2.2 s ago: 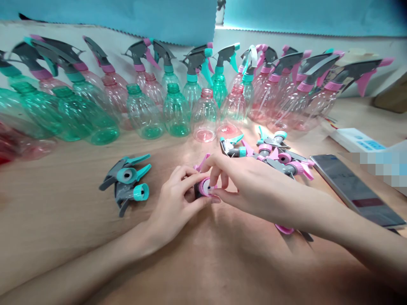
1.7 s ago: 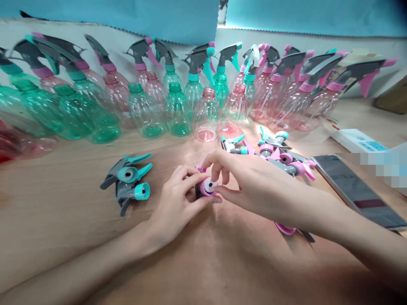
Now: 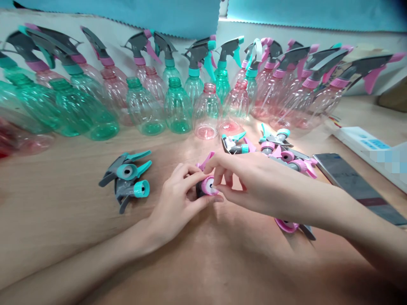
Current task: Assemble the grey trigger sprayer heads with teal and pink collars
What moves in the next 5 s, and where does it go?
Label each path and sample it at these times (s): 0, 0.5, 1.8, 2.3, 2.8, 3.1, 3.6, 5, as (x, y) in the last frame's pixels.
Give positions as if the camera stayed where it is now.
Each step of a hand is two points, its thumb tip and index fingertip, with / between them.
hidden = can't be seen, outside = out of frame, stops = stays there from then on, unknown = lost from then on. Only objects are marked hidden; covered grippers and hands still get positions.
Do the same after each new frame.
grey sprayer head with pink collar: (204, 184) (205, 184) (206, 189) (150, 218) (150, 211) hidden hidden (155, 193)
grey sprayer head with teal collar: (233, 145) (233, 145) (233, 145) (233, 145) (233, 145) (233, 145) (249, 145) (225, 228)
left hand: (218, 193)/(216, 185) (217, 193)/(215, 185) (219, 197)/(218, 180) (148, 248)/(164, 229) (160, 230)/(167, 196) (240, 170)/(242, 158) (242, 157)/(248, 155) (230, 224)/(232, 211)
right hand: (220, 186)/(214, 183) (221, 188)/(205, 174) (220, 185)/(212, 176) (237, 196)/(228, 180) (266, 197)/(255, 174) (285, 175)/(274, 156) (277, 181)/(269, 177) (241, 222)/(251, 230)

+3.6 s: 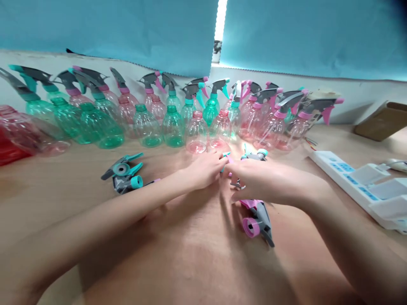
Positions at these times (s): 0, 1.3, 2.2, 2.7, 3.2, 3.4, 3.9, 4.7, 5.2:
grey sprayer head with teal collar: (225, 161) (174, 213) (181, 205) (174, 199) (174, 201) (173, 201) (177, 199) stops
left hand: (221, 171)/(227, 170) (194, 221)/(195, 209) (187, 214)/(199, 216) (187, 209)/(200, 200) (189, 212)/(199, 211) (188, 209)/(196, 213) (193, 212)/(202, 206) (199, 220)/(205, 201) (199, 219)/(206, 198)
right hand: (242, 191)/(237, 188) (201, 219)/(206, 224) (208, 213)/(203, 214) (212, 210)/(201, 219) (201, 203)/(195, 214) (197, 205)/(192, 214) (207, 201)/(195, 205) (203, 201)/(205, 203) (205, 196)/(207, 201)

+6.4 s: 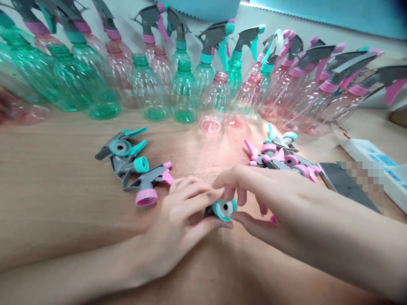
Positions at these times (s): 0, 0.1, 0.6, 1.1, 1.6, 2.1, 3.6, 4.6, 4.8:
grey sprayer head with teal collar: (221, 208) (221, 207) (222, 211) (223, 213) (220, 207) (218, 200) (93, 192) stops
grey sprayer head with pink collar: hidden hidden hidden hidden hidden hidden hidden (237, 205) (219, 186)
left hand: (230, 220)/(230, 202) (229, 218)/(228, 203) (230, 223)/(230, 203) (233, 228)/(231, 206) (226, 219)/(226, 208) (227, 215)/(220, 214) (232, 189)/(237, 180) (229, 218)/(240, 198) (225, 200)/(227, 158)
right hand: (243, 213)/(217, 195) (242, 212)/(216, 195) (247, 216)/(227, 211) unknown

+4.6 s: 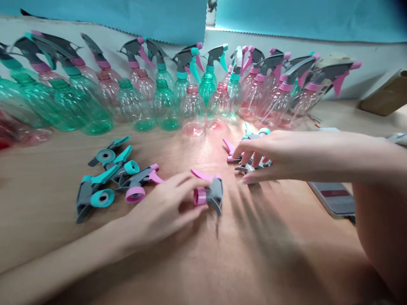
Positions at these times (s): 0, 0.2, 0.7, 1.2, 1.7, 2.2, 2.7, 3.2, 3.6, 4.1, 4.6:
grey sprayer head with pink collar: (209, 193) (185, 175) (204, 183) (194, 177) (192, 167) (195, 178) (194, 182) (199, 189) stops
left hand: (203, 204)/(212, 187) (190, 186)/(190, 153) (208, 189)/(206, 168) (196, 178)/(201, 157) (189, 173)/(198, 163) (197, 185)/(207, 172) (197, 188)/(199, 186) (201, 193)/(200, 199) (201, 193)/(205, 190) (199, 191)/(204, 189) (201, 194)/(206, 184)
right hand: (245, 183)/(241, 165) (232, 199)/(223, 183) (215, 195)/(215, 194) (204, 204)/(205, 194) (188, 203)/(201, 200) (200, 205)/(202, 198) (203, 185)/(203, 189) (207, 196)/(208, 193) (206, 192)/(210, 185) (208, 195)/(215, 186) (206, 192)/(212, 185)

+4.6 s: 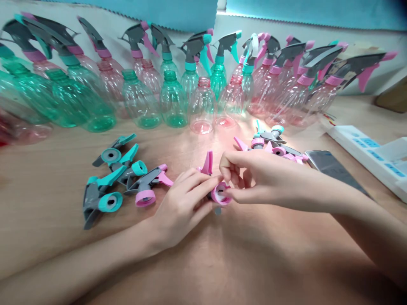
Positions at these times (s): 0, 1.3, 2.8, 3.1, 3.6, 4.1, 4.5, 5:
grey sprayer head with pink collar: (218, 191) (215, 189) (214, 183) stops
left hand: (219, 197)/(224, 187) (212, 192)/(219, 192) (214, 191)/(220, 181) (214, 190)/(221, 180) (217, 190)/(221, 177) (216, 191)/(218, 182) (213, 190)/(219, 179) (215, 192)/(219, 184)
right hand: (226, 197)/(235, 191) (232, 191)/(227, 193) (227, 189)/(225, 189) (228, 183)/(228, 185) (232, 174)/(225, 178) (230, 181)/(225, 182) (228, 184)/(222, 179) (224, 192)/(208, 166)

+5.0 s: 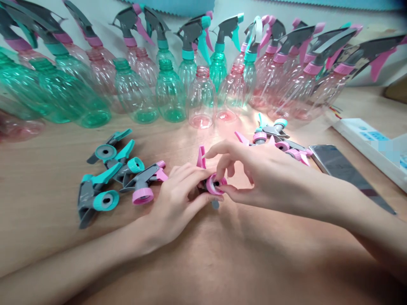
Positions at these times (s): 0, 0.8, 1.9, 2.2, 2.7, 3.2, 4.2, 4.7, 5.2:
grey sprayer head with pink collar: (214, 182) (213, 185) (215, 188) (204, 191) (114, 166) (109, 157) stops
grey sprayer head with pink collar: hidden hidden hidden hidden hidden hidden (244, 150) (225, 162) (218, 167)
grey sprayer head with pink collar: (252, 142) (252, 142) (252, 142) (252, 142) (252, 142) (252, 142) (252, 142) (256, 167) (249, 172)
grey sprayer head with teal collar: hidden hidden hidden hidden hidden hidden (273, 164) (271, 176) (269, 186)
left hand: (215, 190)/(218, 181) (214, 193)/(219, 185) (219, 195)/(221, 187) (211, 207)/(214, 182) (83, 175)/(114, 160) (147, 190)/(164, 181) (247, 163)/(249, 152) (225, 177)/(232, 161) (208, 181)/(225, 169)
right hand: (223, 190)/(206, 163) (225, 187)/(212, 171) (240, 187)/(227, 193) (221, 206)/(213, 210) (207, 202)/(198, 195) (245, 209)/(227, 182) (263, 150)/(261, 125) (252, 175)/(248, 156) (250, 148)/(251, 146)

